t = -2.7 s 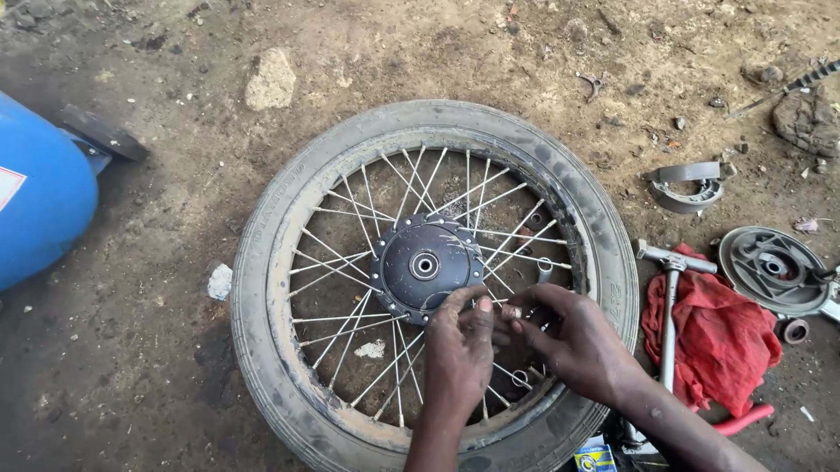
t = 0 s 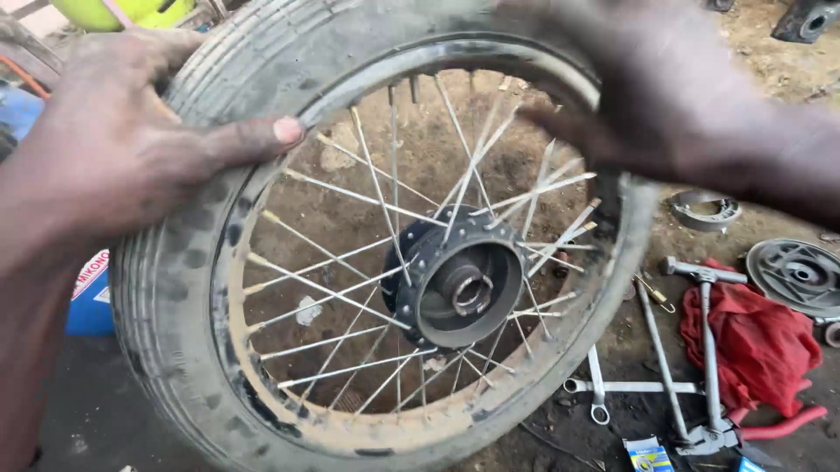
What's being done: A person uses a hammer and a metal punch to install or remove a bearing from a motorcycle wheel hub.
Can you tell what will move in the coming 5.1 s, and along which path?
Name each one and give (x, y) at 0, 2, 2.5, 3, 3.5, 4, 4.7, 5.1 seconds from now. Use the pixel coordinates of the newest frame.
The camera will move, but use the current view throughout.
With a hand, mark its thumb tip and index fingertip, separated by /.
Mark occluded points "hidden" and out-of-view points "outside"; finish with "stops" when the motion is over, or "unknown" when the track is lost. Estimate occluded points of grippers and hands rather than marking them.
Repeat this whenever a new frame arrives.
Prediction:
spoked motorcycle wheel: (400, 243) (387, 267) (424, 131) (431, 315) (452, 303) stops
red rag: (748, 344) (748, 344) (748, 344) (748, 344) (748, 344) (748, 344) outside (706, 448)
round brake plate with lever arm: (795, 277) (795, 277) (795, 277) (795, 277) (795, 277) (795, 277) (795, 277) (772, 258)
left hand: (296, 131)/(260, 112) (273, 177)/(247, 193) (277, 252)/(250, 191) (383, 440)/(399, 435) (436, 371)/(452, 360) (416, 283)/(438, 274) (443, 262)/(459, 260) (446, 260)/(461, 259)
right hand: (521, 142)/(491, 32) (580, 146)/(578, 82) (633, 149)/(616, 99) (665, 321)/(580, 319) (612, 394)/(554, 358) (686, 248)/(683, 237) (699, 451)/(699, 447) (734, 280)/(739, 244)

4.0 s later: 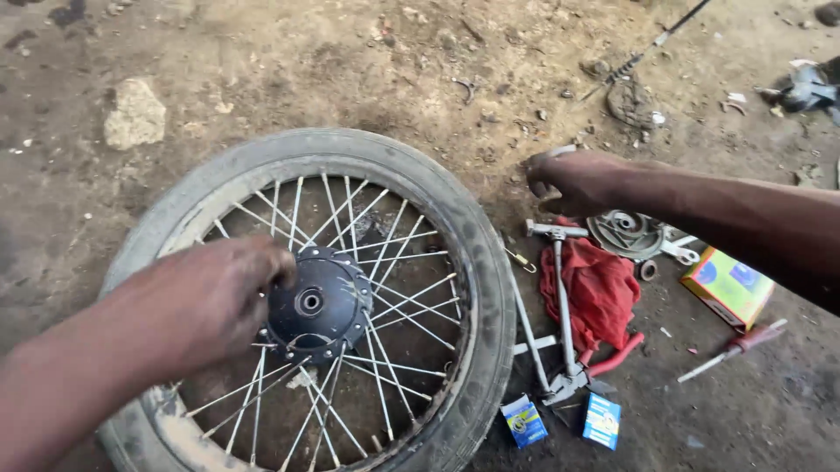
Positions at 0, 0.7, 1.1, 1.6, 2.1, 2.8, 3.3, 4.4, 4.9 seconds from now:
red rag: (591, 288) (599, 432) (567, 393) stops
round brake plate with lever arm: (626, 231) (626, 231) (609, 214) (642, 176) (600, 211) (627, 320) stops
brown ring seal: (648, 270) (648, 270) (648, 270) hidden hidden hidden (380, 252) (303, 302) (306, 301)
left hand: (260, 298)/(291, 280) (300, 259)/(319, 254) (302, 258)/(322, 254) (303, 256)/(323, 254) (304, 256)/(322, 253) (302, 259)/(321, 251) (277, 259)/(295, 247) (305, 306)/(289, 286) (310, 312)/(290, 295)
right hand: (543, 213)/(540, 202) (566, 411)/(565, 406) (581, 237)/(583, 203) (635, 165)/(627, 145) (576, 230)/(585, 173) (602, 241)/(620, 235) (391, 260)/(393, 254) (319, 299)/(316, 295) (309, 295)/(306, 290)

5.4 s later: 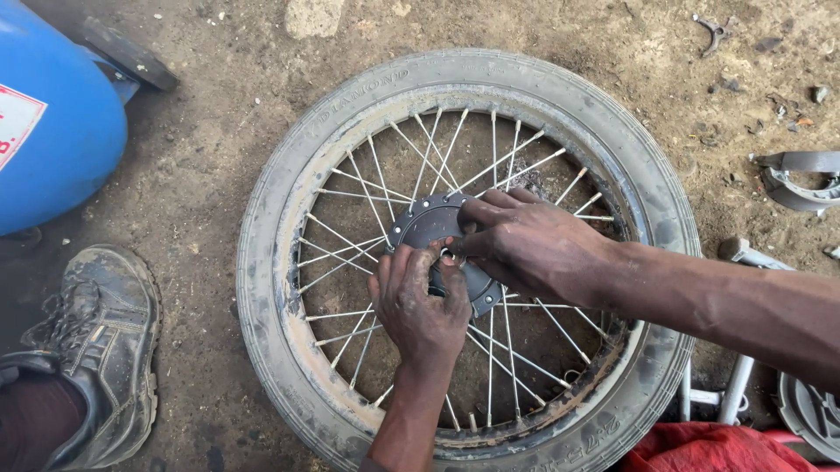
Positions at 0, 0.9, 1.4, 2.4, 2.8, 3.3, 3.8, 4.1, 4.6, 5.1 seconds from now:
spoked motorcycle wheel: (459, 262) (459, 262) (459, 262) (459, 262) (459, 262) (459, 262) (459, 262) (462, 285) (579, 267) hidden
red rag: (711, 450) (711, 450) (711, 450) (711, 450) (711, 450) (655, 461) outside outside stops
left hand: (447, 264)/(444, 262) (429, 264)/(436, 242) (441, 257)/(419, 243) (404, 301)/(368, 297) (408, 301)/(362, 299) (403, 283)/(367, 300) (395, 289)/(358, 294) (412, 287)/(372, 303) (439, 277)/(453, 336) (347, 96)/(365, 65)
right hand: (474, 263)/(471, 264) (520, 293)/(461, 240) (589, 345)/(548, 291) (583, 313)/(529, 272) (655, 260)/(607, 195) outside/(675, 456) outside (695, 348)/(672, 311) outside unknown

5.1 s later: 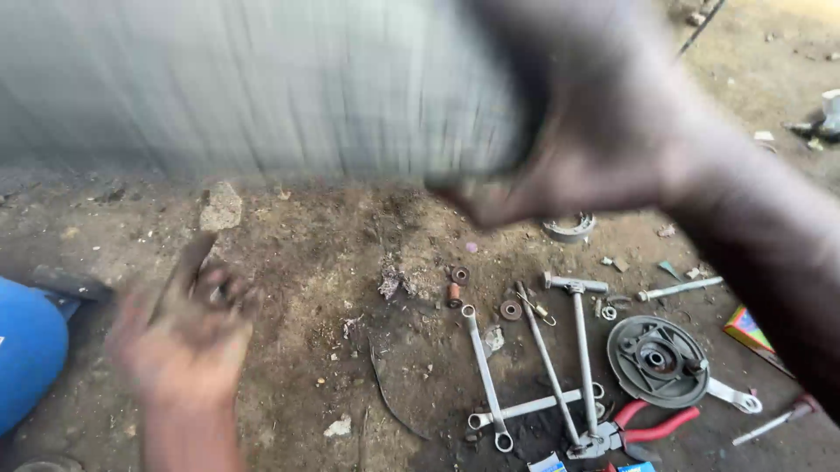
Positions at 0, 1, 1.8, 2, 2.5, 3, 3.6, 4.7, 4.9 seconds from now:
spoked motorcycle wheel: (276, 85) (401, 280) (391, 273) stops
small silver metal spacer: hidden hidden (389, 270) (378, 263) (369, 313) hidden hidden hidden hidden
rusty metal sleeve: (454, 294) (454, 294) (454, 294) (452, 291) (446, 283) (421, 280) (393, 238) (374, 244) (372, 253)
left hand: (217, 267)/(228, 249) (350, 259)/(357, 237) (390, 292)/(394, 271) (384, 282)/(385, 263) (373, 321)/(378, 314) (413, 292)/(414, 296) (384, 245)/(388, 236) (365, 254)/(370, 248) (366, 259)/(377, 252)
right hand: (459, 143)/(411, 51) (514, 405)/(443, 374) (463, 316)/(464, 309) (463, 298)/(462, 294) (455, 295)/(463, 297) (415, 303)/(424, 284) (408, 233)/(393, 235) (392, 240)/(387, 239) (364, 242)/(372, 249)

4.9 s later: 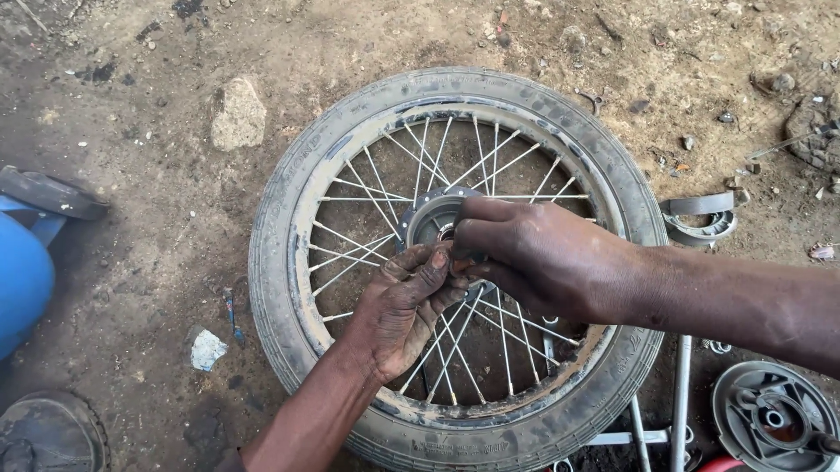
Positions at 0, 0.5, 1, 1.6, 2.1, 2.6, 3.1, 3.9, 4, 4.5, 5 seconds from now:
rusty metal sleeve: (459, 264) (461, 240) (446, 245) (447, 242) (449, 245) (451, 244) (453, 244) hidden hidden hidden hidden
left hand: (444, 260)/(455, 248) (347, 279)/(346, 276) (342, 274)/(345, 272) (347, 272)/(348, 270) (345, 272)/(350, 271) (346, 272)/(348, 269) (346, 272)/(348, 271) (347, 305)/(330, 266) (346, 305)/(331, 266) (348, 294)/(336, 265) (349, 274)/(335, 264)
right hand: (466, 265)/(469, 269) (477, 252)/(463, 237) (453, 249)/(445, 242) (466, 259)/(456, 253) (477, 265)/(460, 260) (477, 263)/(460, 257) (489, 262)/(462, 252) (484, 254)/(470, 243) (488, 251)/(469, 234) (498, 246)/(468, 231) (580, 232)/(586, 234)

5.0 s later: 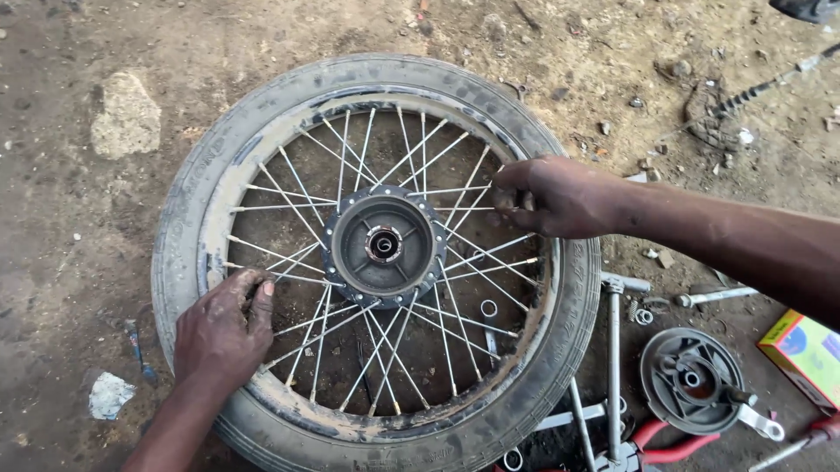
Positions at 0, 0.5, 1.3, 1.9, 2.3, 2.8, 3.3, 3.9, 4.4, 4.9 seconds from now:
red rag: hidden outside outside outside outside (555, 469) (609, 397) (609, 406) stops
small blue bearing box: hidden outside (577, 394) (509, 308) outside outside outside hidden hidden hidden
small blue bearing box with open flap: hidden hidden hidden hidden hidden hidden outside (477, 392) (391, 288) (396, 321)
left hand: (269, 285)/(255, 274) (270, 287)/(257, 273) (267, 281)/(253, 266) (270, 307)/(284, 301) (287, 308)/(283, 294) (292, 309)/(293, 294) (289, 312)/(286, 298) (293, 303)/(290, 292) (361, 282)/(419, 266) (371, 302)/(421, 319)
right hand: (506, 219)/(512, 220) (589, 372)/(564, 384) (635, 471)/outside (509, 324)/(514, 325) (487, 417)/(473, 414) (576, 418)/(564, 432) (641, 469)/(630, 462) outside (401, 330)/(404, 319) (394, 361)/(388, 306)

